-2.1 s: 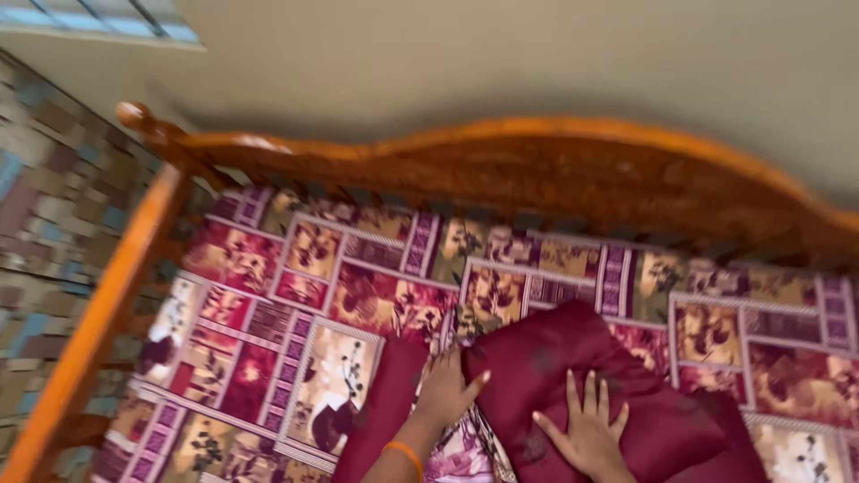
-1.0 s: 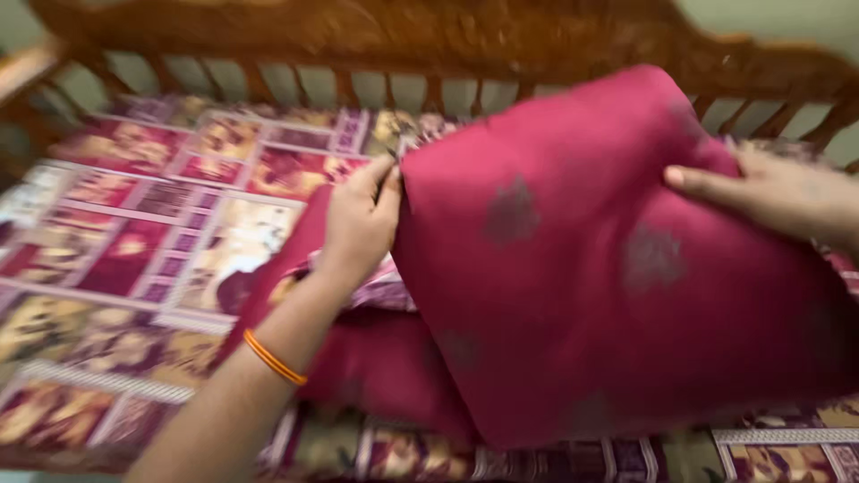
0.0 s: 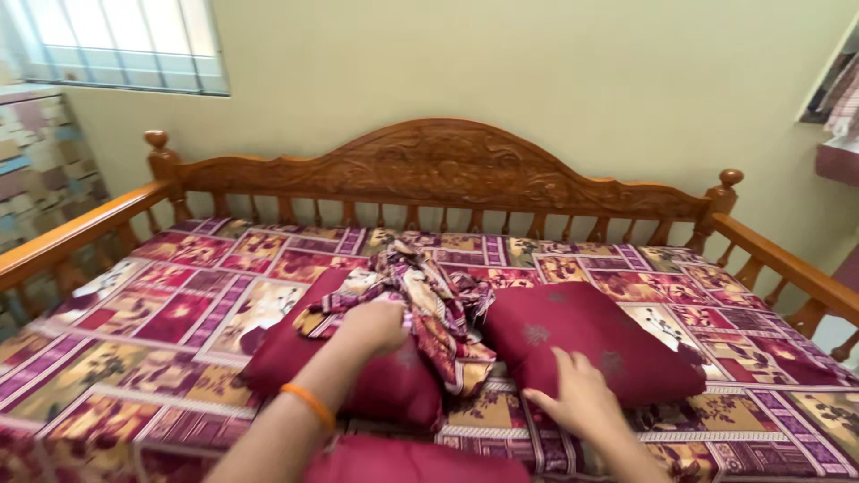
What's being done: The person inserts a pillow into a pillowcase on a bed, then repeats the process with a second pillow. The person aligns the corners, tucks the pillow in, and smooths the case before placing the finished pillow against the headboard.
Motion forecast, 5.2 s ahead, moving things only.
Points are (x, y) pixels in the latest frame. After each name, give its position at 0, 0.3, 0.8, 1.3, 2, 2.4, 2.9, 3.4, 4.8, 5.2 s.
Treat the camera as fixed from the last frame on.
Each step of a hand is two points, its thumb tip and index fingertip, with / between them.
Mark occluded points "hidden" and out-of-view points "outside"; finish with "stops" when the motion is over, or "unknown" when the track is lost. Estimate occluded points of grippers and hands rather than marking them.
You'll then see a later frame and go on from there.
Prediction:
maroon satin pillow: (588, 341) (595, 340) (558, 279) (521, 291) stops
purple floral patchwork pillowcase: (443, 329) (451, 314) (434, 284) (507, 309) (497, 325) (536, 343) (487, 329) (492, 329) (416, 292) (442, 345)
purple floral patchwork pillowcase: (342, 302) (342, 302) (342, 302) (372, 312) (243, 314) (232, 353) stops
purple floral patchwork pillowcase: (409, 266) (409, 266) (409, 266) (409, 266) (409, 266) (409, 266) (428, 279) (382, 253) (302, 273) (302, 273)
left hand: (402, 327)/(395, 327) (464, 372)/(440, 316) (417, 293)/(420, 275) (396, 347)/(350, 293) (255, 308)/(243, 301) (346, 314)/(316, 287) (420, 329)/(422, 317) (353, 261)/(325, 242) (410, 299)/(414, 269) (422, 305)/(429, 311)
right hand: (529, 394)/(558, 344) (544, 364)/(554, 320) (587, 313)/(582, 282) (496, 284)/(485, 284) (515, 331)/(498, 326) (593, 348)/(577, 313) (448, 368)/(471, 347) (494, 339)/(485, 327) (423, 343)/(450, 300) (480, 327)/(451, 314)

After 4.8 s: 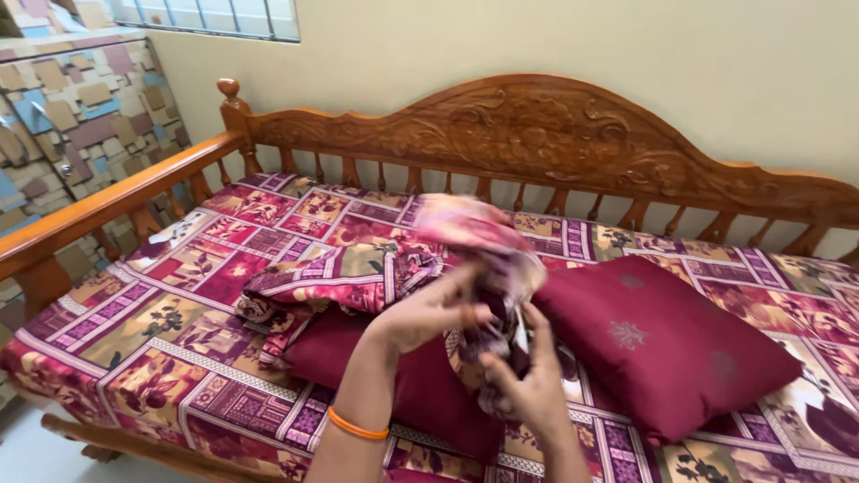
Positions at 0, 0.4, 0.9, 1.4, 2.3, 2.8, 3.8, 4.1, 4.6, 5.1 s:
maroon satin pillow: (658, 342) (658, 342) (658, 342) (658, 342) (658, 342) (658, 342) (677, 344) (676, 347) (629, 377) (675, 397)
purple floral patchwork pillowcase: (486, 288) (509, 355) (480, 322) (537, 345) (437, 130) (430, 304) (424, 326) (407, 318) stops
left hand: (479, 303)/(487, 261) (490, 302)/(497, 309) (443, 268)/(433, 245) (458, 265)/(441, 230) (217, 214)/(225, 212) (392, 253)/(322, 229) (490, 338)/(467, 326) (562, 376)/(510, 397) (556, 361)/(529, 348) (594, 479)/(600, 423)
right hand: (488, 354)/(528, 304) (567, 347)/(527, 320) (531, 337)/(522, 318) (627, 224)/(602, 224) (662, 10)/(649, 0) (522, 356)/(505, 325) (686, 383)/(684, 385) (609, 429)/(600, 438) (683, 433)/(713, 435) (753, 359)/(712, 352)

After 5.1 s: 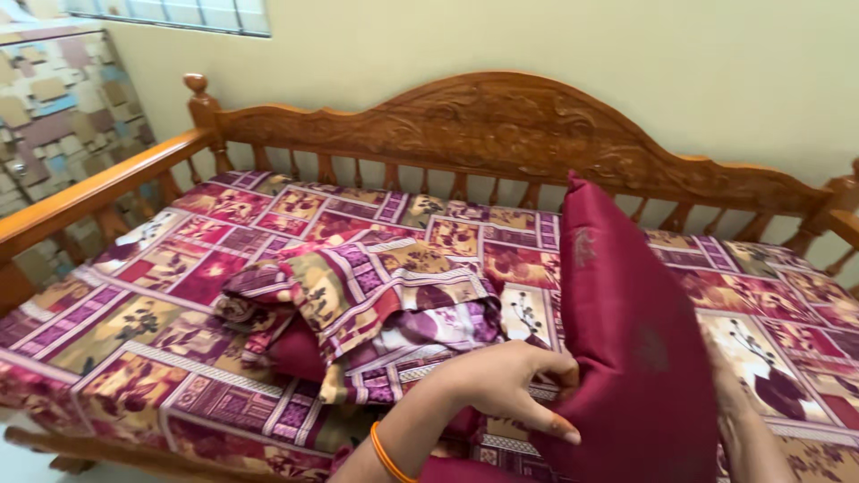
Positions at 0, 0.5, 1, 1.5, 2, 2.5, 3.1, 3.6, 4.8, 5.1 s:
maroon satin pillow: (631, 356) (495, 387) (456, 387) (491, 354) (495, 334) (518, 344) (546, 367) (556, 370) (463, 354) (418, 356)
purple floral patchwork pillowcase: (389, 309) (377, 288) (384, 266) (412, 252) (394, 258) (407, 252) (430, 265) (420, 268) (420, 249) (408, 252)
left hand: (569, 439)/(572, 392) (392, 308)/(385, 300) (385, 286)/(407, 254) (396, 292)/(401, 286) (387, 289)/(401, 263) (429, 312)/(447, 287) (454, 340)/(461, 308) (522, 286)/(511, 280) (346, 285)/(325, 259) (322, 282)/(321, 267)
right hand: (701, 331)/(667, 328) (546, 306)/(538, 295) (430, 322)/(427, 309) (537, 262)/(541, 261) (422, 411)/(404, 338) (409, 304)/(408, 271) (603, 356)/(597, 357) (622, 365)/(581, 354) (529, 345)/(544, 315) (446, 345)/(453, 315)

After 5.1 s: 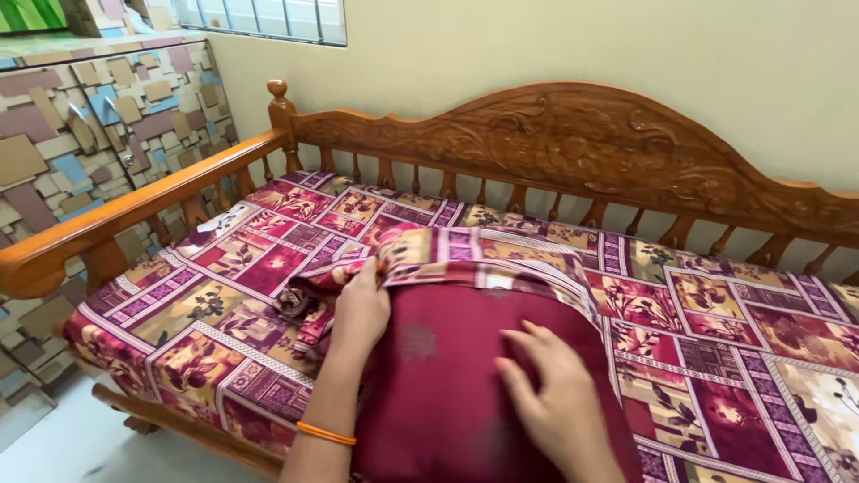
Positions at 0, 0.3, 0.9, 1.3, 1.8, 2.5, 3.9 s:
maroon satin pillow: (483, 376) (496, 381) (511, 374) (523, 382) (658, 285) (551, 380) (554, 387)
purple floral patchwork pillowcase: (470, 262) (480, 250) (502, 265) (504, 273) (594, 163) (510, 279) (529, 296)
left hand: (382, 283)/(382, 268) (421, 277)/(429, 260) (452, 314)/(457, 299) (441, 319)/(455, 310) (488, 319)/(484, 287) (496, 327)/(495, 307) (501, 349)/(484, 332)
right hand: (507, 365)/(516, 333) (412, 357)/(466, 281) (471, 314)/(490, 288) (623, 379)/(597, 389) (668, 271)/(672, 210) (481, 416)/(506, 334) (645, 370)/(650, 376)

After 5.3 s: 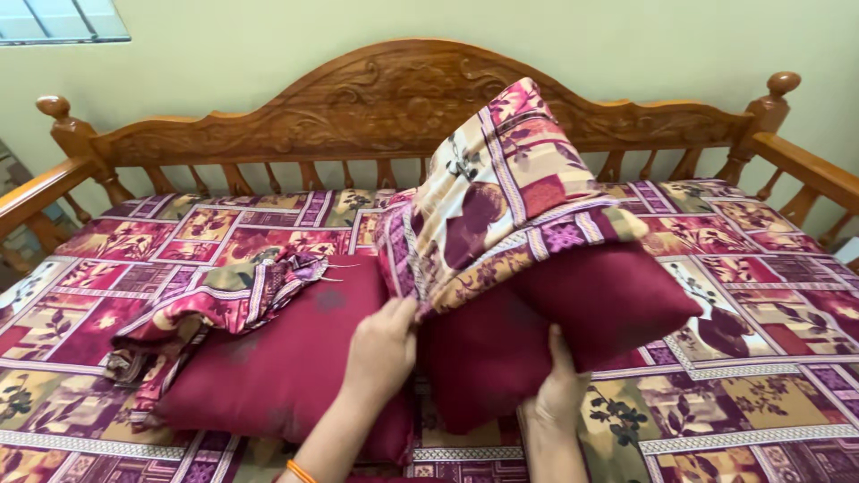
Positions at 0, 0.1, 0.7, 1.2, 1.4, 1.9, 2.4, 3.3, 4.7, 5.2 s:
maroon satin pillow: (537, 295) (540, 296) (525, 258) (495, 327) (491, 326) (494, 326) (479, 318) (491, 300) (482, 351) (487, 332)
purple floral patchwork pillowcase: (497, 208) (503, 210) (516, 149) (461, 259) (451, 256) (428, 271) (437, 265) (461, 224) (464, 288) (460, 285)
left hand: (413, 329)/(418, 310) (416, 342)/(428, 320) (378, 300)/(391, 267) (401, 296)/(391, 273) (399, 293)/(405, 286) (409, 329)/(402, 320) (432, 327)/(413, 311) (388, 291)/(382, 265) (411, 349)/(413, 321) (454, 356)/(463, 344)
right hand: (551, 330)/(575, 305) (563, 329)/(580, 304) (528, 353)/(539, 317) (440, 404)/(426, 304) (428, 393)/(412, 309) (434, 380)/(446, 309) (562, 334)/(561, 339) (468, 358)/(442, 310) (464, 373)/(474, 348) (536, 340)/(536, 345)

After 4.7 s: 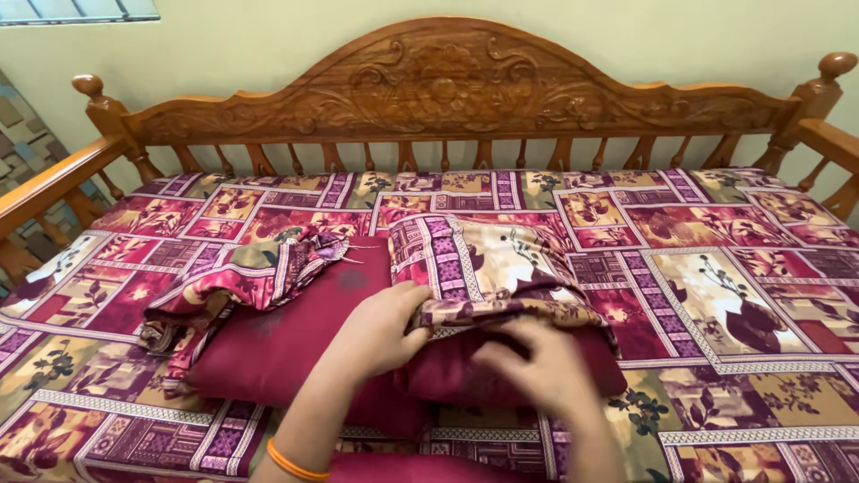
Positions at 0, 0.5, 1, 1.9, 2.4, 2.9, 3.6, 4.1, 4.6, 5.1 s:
maroon satin pillow: (503, 335) (507, 317) (535, 318) (510, 316) (507, 283) (462, 280) (486, 278) (482, 280) (547, 255) (511, 298)
purple floral patchwork pillowcase: (486, 271) (481, 269) (495, 277) (485, 250) (467, 221) (424, 236) (424, 236) (446, 226) (568, 222) (537, 266)
left hand: (431, 332)/(432, 303) (474, 340)/(483, 328) (505, 373)/(525, 355) (409, 291)/(406, 285) (412, 285)/(413, 271) (381, 299)/(369, 282) (480, 247)/(478, 242) (492, 295)/(502, 286) (501, 284)/(491, 236) (456, 279)/(453, 247)
right hand: (484, 357)/(494, 333) (557, 327)/(556, 332) (573, 322)/(581, 306) (445, 362)/(431, 286) (456, 268)/(454, 237) (496, 302)/(510, 285) (530, 304)/(517, 313) (536, 304)/(523, 295) (539, 314)/(561, 288) (470, 341)/(495, 287)

